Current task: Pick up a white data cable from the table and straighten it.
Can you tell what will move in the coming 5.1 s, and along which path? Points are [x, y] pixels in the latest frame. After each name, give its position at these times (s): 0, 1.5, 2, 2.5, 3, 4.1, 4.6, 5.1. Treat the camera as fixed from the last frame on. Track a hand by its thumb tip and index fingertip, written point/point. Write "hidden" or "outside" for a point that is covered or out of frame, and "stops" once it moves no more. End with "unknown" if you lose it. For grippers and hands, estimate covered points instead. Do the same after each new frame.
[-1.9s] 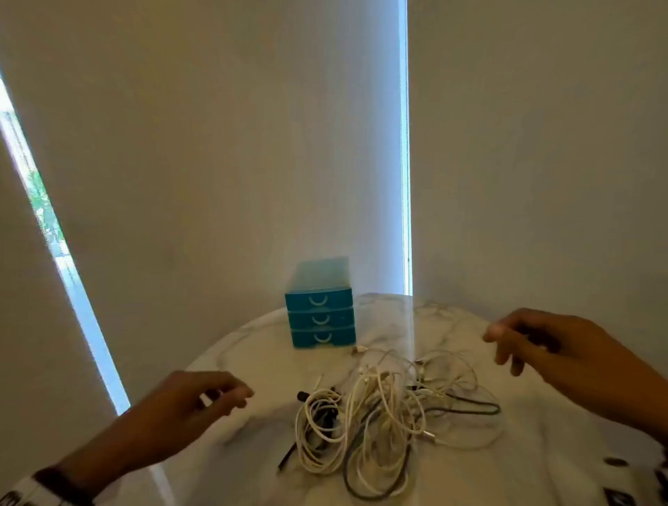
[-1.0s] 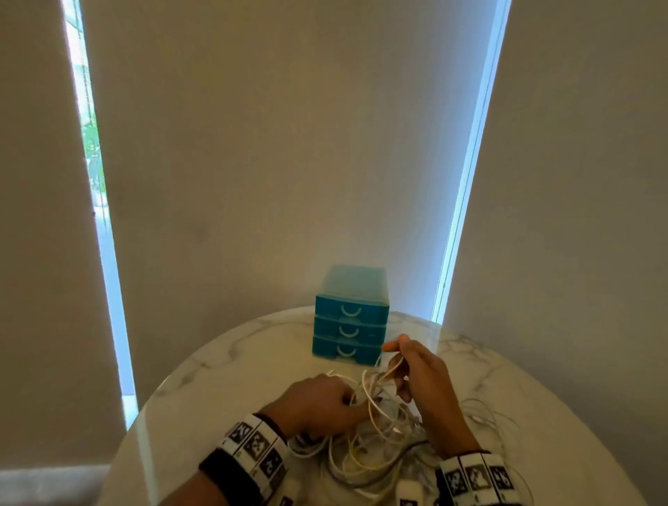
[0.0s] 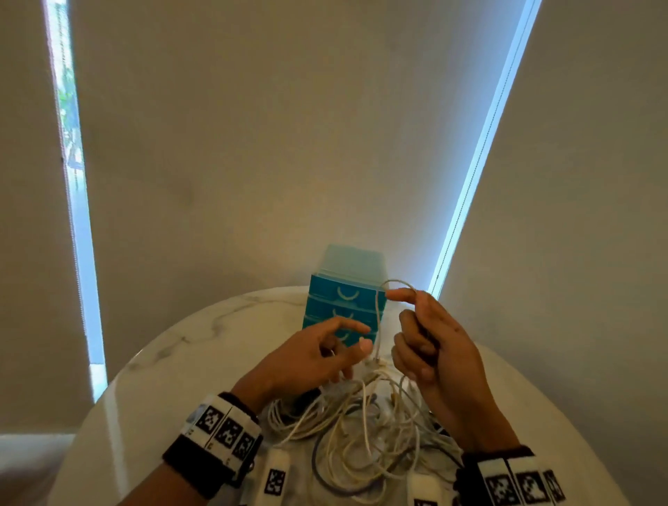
white data cable with orange sleeve: [379, 303] [351, 341] [404, 304] [390, 326] [362, 329] [351, 301] [366, 312] [352, 321]
left hand: [368, 344]/[369, 333] [325, 299]/[299, 279] [402, 391]/[413, 381] [382, 348]/[380, 356] [327, 303]/[329, 306] [343, 313]/[351, 327] [329, 308]/[333, 313] [317, 309]/[314, 300]
right hand: [422, 301]/[388, 301] [362, 364]/[363, 352] [420, 329]/[425, 323] [413, 321]/[413, 316] [369, 363]/[367, 367] [390, 336]/[374, 352] [441, 328]/[430, 313] [494, 321]/[478, 331]

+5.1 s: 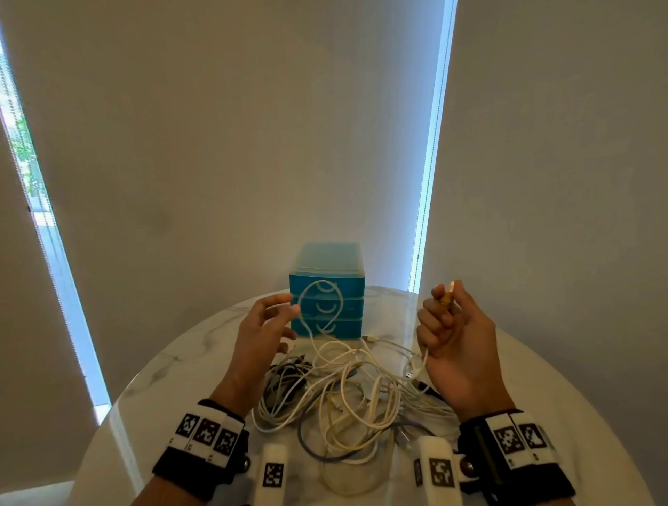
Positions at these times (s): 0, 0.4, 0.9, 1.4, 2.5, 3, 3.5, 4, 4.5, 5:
white data cable with orange sleeve: [322, 308] [308, 334] [348, 273] [395, 261] [299, 320] [327, 321] [321, 319] [330, 349] [342, 308] [322, 319]
left hand: [294, 304]/[290, 297] [313, 322]/[286, 302] [370, 280]/[378, 286] [346, 255]/[352, 252] [277, 248]/[272, 245] [328, 308]/[318, 331] [326, 294]/[315, 311] [302, 291]/[323, 316] [330, 331]/[330, 334] [286, 308]/[309, 295]
right hand: [453, 284]/[439, 295] [401, 302]/[399, 311] [367, 316]/[370, 298] [415, 303]/[401, 298] [337, 301]/[331, 291] [343, 315]/[355, 305] [340, 318]/[347, 309] [363, 335]/[361, 338] [384, 311]/[383, 305] [358, 344]/[349, 346]

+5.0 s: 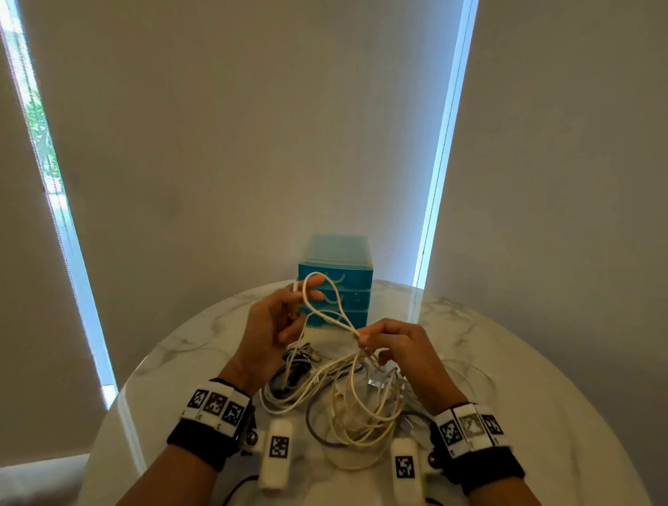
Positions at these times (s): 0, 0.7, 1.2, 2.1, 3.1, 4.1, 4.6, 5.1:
white data cable with orange sleeve: [332, 308] [378, 319] [342, 321] [339, 318] [350, 297] [349, 283] [343, 303] [331, 302]
left hand: [298, 295]/[320, 284] [316, 293]/[339, 314] [314, 287]/[330, 299] [322, 283]/[345, 306] [319, 278]/[310, 306] [323, 285]/[335, 282] [360, 320]/[354, 317] [309, 285]/[307, 294]
right hand: [367, 333]/[358, 335] [401, 296]/[389, 288] [367, 333]/[347, 322] [346, 314]/[332, 330] [384, 297]/[383, 293] [368, 319]/[365, 318] [388, 289]/[374, 274] [368, 325]/[367, 313]

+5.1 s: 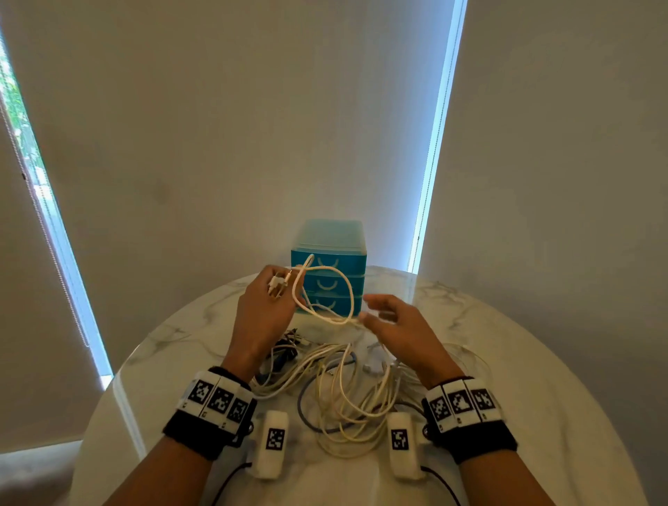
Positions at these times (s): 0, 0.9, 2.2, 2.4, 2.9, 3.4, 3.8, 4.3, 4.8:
white data cable with orange sleeve: [324, 287] [353, 308] [304, 229] [320, 215] [317, 254] [322, 239] [336, 274] [283, 292] [312, 251]
left hand: [300, 271]/[299, 279] [301, 256]/[310, 273] [238, 244]/[248, 249] [256, 249]/[266, 258] [272, 254]/[286, 271] [289, 265]/[301, 280] [243, 240]/[282, 267] [223, 242]/[285, 270] [145, 241]/[198, 270]
right hand: [361, 309]/[360, 297] [392, 271]/[385, 262] [370, 284]/[363, 291] [376, 244]/[366, 250] [362, 269]/[365, 282] [384, 235]/[373, 244] [382, 216]/[388, 193] [273, 259]/[283, 271] [380, 179]/[376, 177]

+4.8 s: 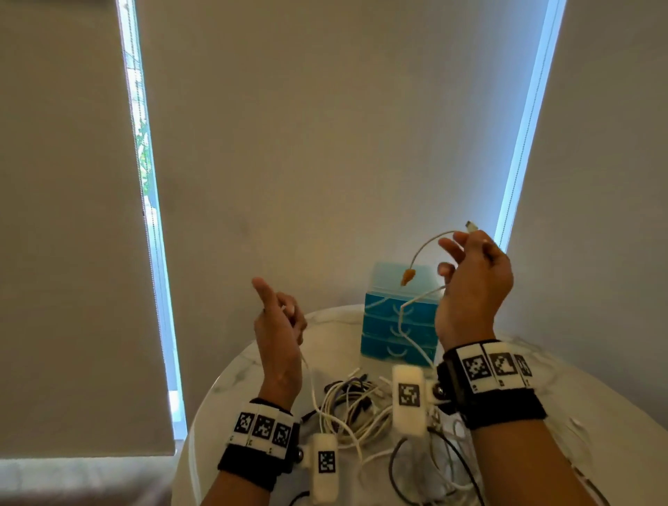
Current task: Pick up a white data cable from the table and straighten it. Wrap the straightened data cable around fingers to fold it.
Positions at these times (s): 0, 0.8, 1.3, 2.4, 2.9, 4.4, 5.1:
white data cable with orange sleeve: [405, 305] [379, 326] [377, 326] [402, 306] [403, 300] [372, 337] [389, 350]
left hand: [255, 285]/[294, 314] [371, 268]/[373, 269] [335, 260]/[349, 275] [284, 279]/[255, 270] [394, 310]/[379, 326] [208, 356]/[220, 343] [356, 344]/[323, 350]
right hand: [477, 236]/[470, 232] [414, 239]/[408, 247] [437, 281]/[425, 267] [451, 238]/[422, 260] [476, 236]/[442, 268] [482, 268]/[463, 288] [479, 274]/[439, 294]

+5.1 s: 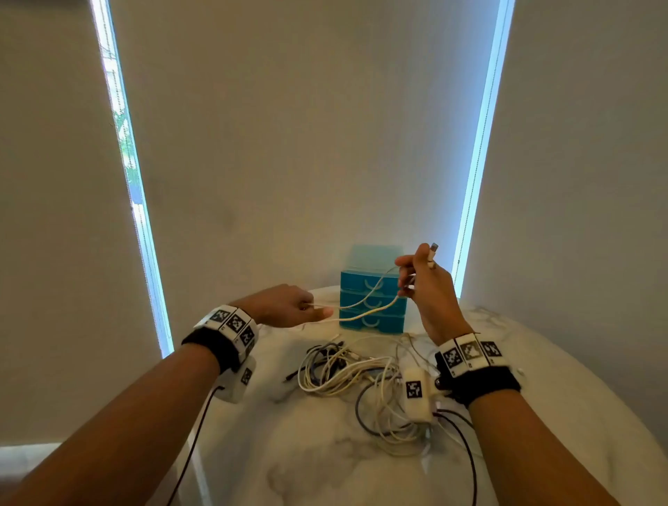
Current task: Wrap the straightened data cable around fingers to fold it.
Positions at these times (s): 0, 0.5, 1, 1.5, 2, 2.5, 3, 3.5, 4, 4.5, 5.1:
white data cable with orange sleeve: [357, 314] [369, 319] [368, 296] [345, 312] [339, 308] [358, 291] [380, 293] [388, 289] [389, 298] [387, 287] [299, 283]
left hand: [329, 311]/[302, 320] [324, 349]/[328, 329] [335, 340]/[336, 338] [352, 298]/[352, 279] [340, 298]/[338, 266] [295, 291]/[298, 294] [379, 339]/[370, 338] [384, 295]/[379, 305] [392, 287]/[390, 291] [388, 280]/[403, 277] [339, 256]/[336, 278]
right hand: [427, 246]/[397, 265] [462, 276]/[432, 289] [447, 253]/[416, 268] [353, 288]/[359, 293] [338, 298]/[345, 306] [413, 251]/[423, 268] [447, 252]/[429, 261] [447, 251]/[423, 260] [422, 259]/[396, 267] [407, 259]/[375, 267] [377, 312]/[373, 321]

